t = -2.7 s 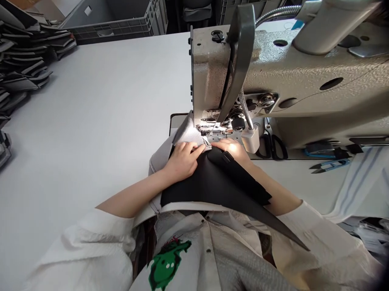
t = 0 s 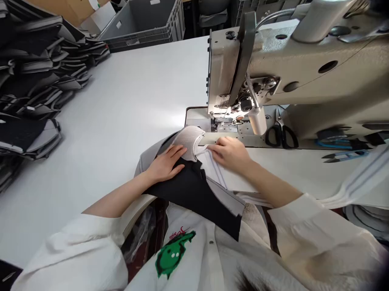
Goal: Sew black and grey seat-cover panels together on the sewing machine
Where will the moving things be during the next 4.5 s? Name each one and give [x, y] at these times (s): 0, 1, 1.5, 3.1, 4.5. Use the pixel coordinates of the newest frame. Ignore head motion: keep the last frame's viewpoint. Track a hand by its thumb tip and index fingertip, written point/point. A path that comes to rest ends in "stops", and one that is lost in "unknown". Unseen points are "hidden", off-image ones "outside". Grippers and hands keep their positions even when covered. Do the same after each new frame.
small black and grey seat-cover panel: [185, 182] [180, 178] [181, 177] [149, 156] [153, 148]
black-handled scissors: [280, 132] [232, 158] [229, 155] hidden hidden
long white striped fabric strip: [343, 192] [319, 189] [300, 191] hidden hidden
left hand: [184, 163]/[187, 149] [199, 147]/[198, 148] [199, 146]/[197, 148] [146, 142]/[137, 147] unknown
right hand: [211, 153]/[207, 150] [237, 163]/[227, 149] [226, 158]/[217, 150] [189, 181]/[181, 182] [155, 151]/[147, 142]

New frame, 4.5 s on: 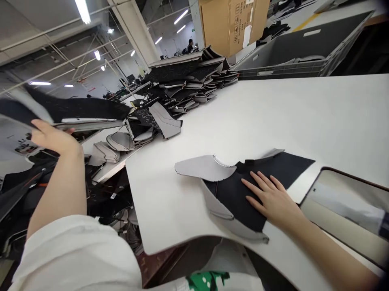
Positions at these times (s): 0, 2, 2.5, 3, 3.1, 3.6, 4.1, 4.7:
small black and grey seat-cover panel: [246, 190] hidden outside outside outside outside outside outside
large quilted black panel with orange stripe: [64, 113] [226, 205] [236, 198] [234, 200] [234, 200] [235, 198] [246, 204] [254, 211]
left hand: [34, 113]/[63, 112] [321, 203]/[298, 202] [301, 238]/[305, 216] [298, 226]/[307, 228] [297, 226]/[306, 228] [299, 211]/[303, 207] [321, 232]/[342, 229] [355, 256]/[371, 244]

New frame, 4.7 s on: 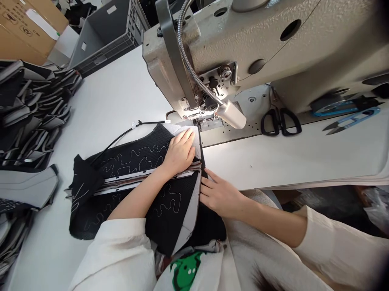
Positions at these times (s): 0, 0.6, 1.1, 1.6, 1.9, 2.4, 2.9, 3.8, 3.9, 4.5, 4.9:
small black and grey seat-cover panel: [210, 220] [216, 215] [217, 220] [217, 222] [216, 217] [204, 195] [198, 186] [193, 184] [194, 184] [193, 185] [197, 185]
large quilted black panel with orange stripe: [140, 179] [144, 178] [145, 179] [144, 178] [146, 171] [143, 155] [139, 152] [138, 153] [137, 153] [137, 152] [144, 152]
left hand: [192, 146]/[195, 133] [195, 140]/[198, 127] [195, 140]/[197, 128] [194, 161]/[195, 152] [195, 148]/[199, 146] [191, 132]/[197, 129] [194, 133]/[199, 127] [198, 138]/[200, 129] [198, 138]/[199, 130] [197, 137]/[195, 127] [205, 158]/[197, 134]
right hand: [202, 195]/[198, 195] [209, 191]/[205, 191] [213, 194]/[205, 190] [216, 207]/[203, 202] [215, 203]/[205, 200] [212, 183]/[201, 179] [213, 148]/[204, 147] [209, 130]/[203, 128] [208, 130]/[202, 129] [207, 133]/[199, 127] [214, 153]/[205, 154]

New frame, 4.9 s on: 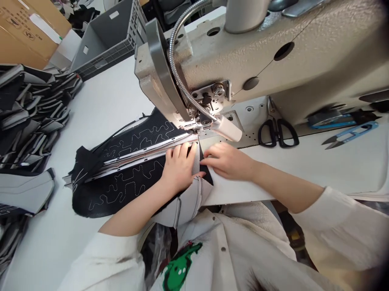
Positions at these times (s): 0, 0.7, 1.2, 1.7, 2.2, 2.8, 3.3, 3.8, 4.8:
small black and grey seat-cover panel: [191, 196] [186, 197] [186, 193] [187, 184] [189, 184] [187, 182] [188, 174] [193, 167] [191, 153]
large quilted black panel with orange stripe: [139, 160] [143, 154] [141, 156] [135, 154] [133, 154] [137, 151] [141, 148] [138, 150] [136, 142]
left hand: [201, 167]/[194, 142] [193, 173]/[192, 143] [189, 157]/[195, 139] [191, 153]/[194, 132] [189, 152]/[195, 137] [188, 162]/[193, 139] [190, 158]/[195, 135] [184, 159]/[192, 143] [186, 147]/[195, 136]
right hand: [210, 163]/[201, 163] [204, 177]/[200, 178] [202, 173]/[196, 172] [206, 157]/[196, 157] [204, 139]/[195, 134] [208, 166]/[199, 168] [201, 174]/[191, 171] [195, 195]/[183, 183] [187, 184]/[184, 158]

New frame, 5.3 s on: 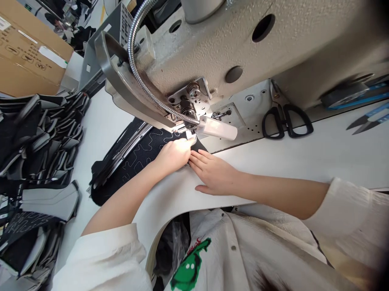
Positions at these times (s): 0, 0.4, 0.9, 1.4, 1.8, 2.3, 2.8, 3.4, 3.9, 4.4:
small black and grey seat-cover panel: [198, 147] [196, 147] [197, 142] [193, 149] [174, 177] [120, 85] [115, 86] [110, 88] [107, 133] [110, 132]
large quilted black panel with orange stripe: [134, 152] [132, 154] [134, 158] [134, 156] [135, 154] [132, 153] [128, 162] [125, 176] [116, 209] [131, 201]
left hand: [187, 147]/[195, 139] [181, 149]/[189, 142] [188, 147]/[193, 141] [173, 153]/[186, 144] [178, 152]/[193, 143] [179, 141]/[190, 132] [179, 143]/[190, 134] [179, 145]/[182, 143] [105, 178]/[92, 166] [120, 185]/[119, 187]
right hand: [193, 187]/[187, 160] [193, 182]/[186, 158] [183, 176]/[185, 159] [185, 185]/[179, 163] [181, 183]/[179, 160] [181, 175]/[177, 155] [182, 170]/[176, 169] [184, 168]/[180, 168] [169, 176]/[164, 175] [173, 176]/[164, 174]

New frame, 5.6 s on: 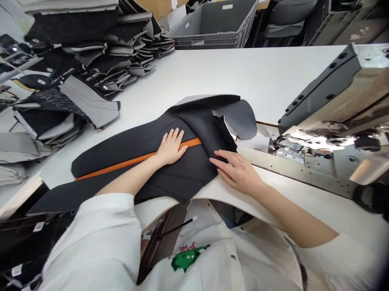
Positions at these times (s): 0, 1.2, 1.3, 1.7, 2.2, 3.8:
small black and grey seat-cover panel: [216, 129] [225, 134] [225, 134] [225, 134] [223, 137] [226, 154]
large quilted black panel with orange stripe: [137, 162] [139, 160] [139, 160] [139, 160] [139, 160] [182, 130]
left hand: [185, 146]/[183, 133] [193, 162]/[198, 149] [194, 157]/[198, 144] [193, 150]/[195, 137] [184, 140]/[182, 128] [190, 95]/[192, 94]
right hand: [219, 169]/[210, 160] [204, 180]/[208, 160] [204, 182]/[209, 161] [198, 170]/[198, 154] [230, 186]/[220, 171] [228, 195]/[221, 178]

